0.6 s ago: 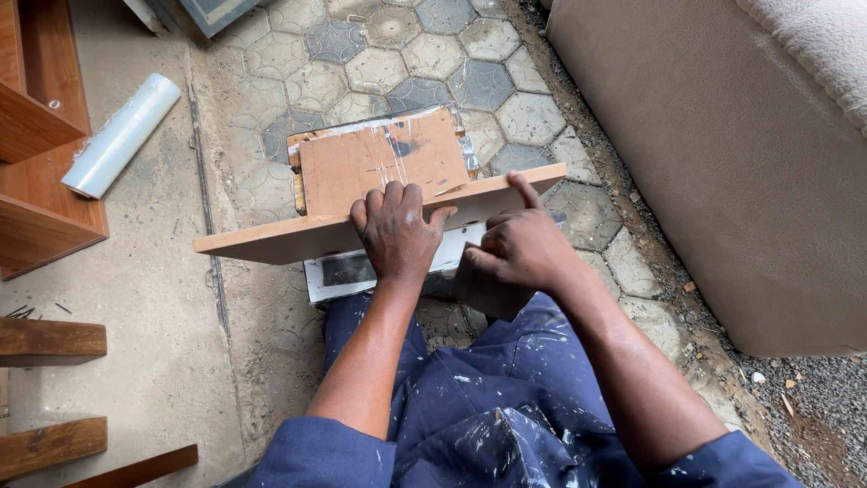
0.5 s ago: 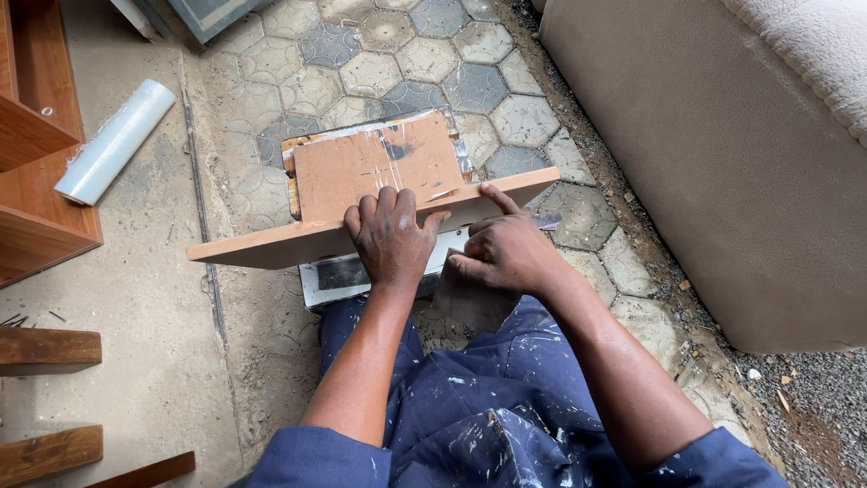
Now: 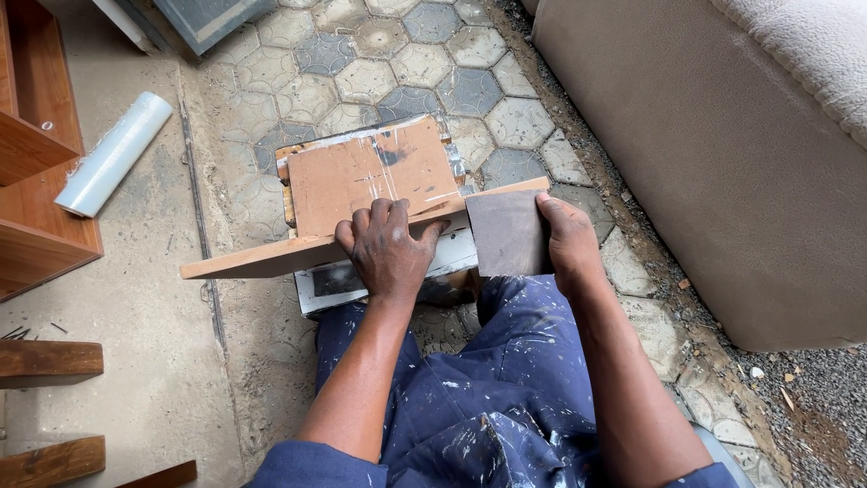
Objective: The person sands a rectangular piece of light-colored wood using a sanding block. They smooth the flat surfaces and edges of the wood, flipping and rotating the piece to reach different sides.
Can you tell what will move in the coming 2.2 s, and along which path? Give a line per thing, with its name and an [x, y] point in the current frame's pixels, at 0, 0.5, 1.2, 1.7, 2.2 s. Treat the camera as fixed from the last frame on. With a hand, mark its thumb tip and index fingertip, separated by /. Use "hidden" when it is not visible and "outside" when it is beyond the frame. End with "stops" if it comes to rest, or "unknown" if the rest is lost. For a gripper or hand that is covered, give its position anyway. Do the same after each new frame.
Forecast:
gray sandpaper sanding block: [508, 233] [492, 227] [523, 213] [509, 227] [544, 202]
left hand: [443, 230]/[405, 213] [435, 225]/[415, 222] [449, 220]/[414, 218] [448, 214]/[417, 216] [460, 219]/[418, 220]
right hand: [542, 196]/[536, 213] [522, 195]/[516, 215] [550, 181]/[548, 198] [534, 193]/[529, 213] [554, 185]/[545, 208]

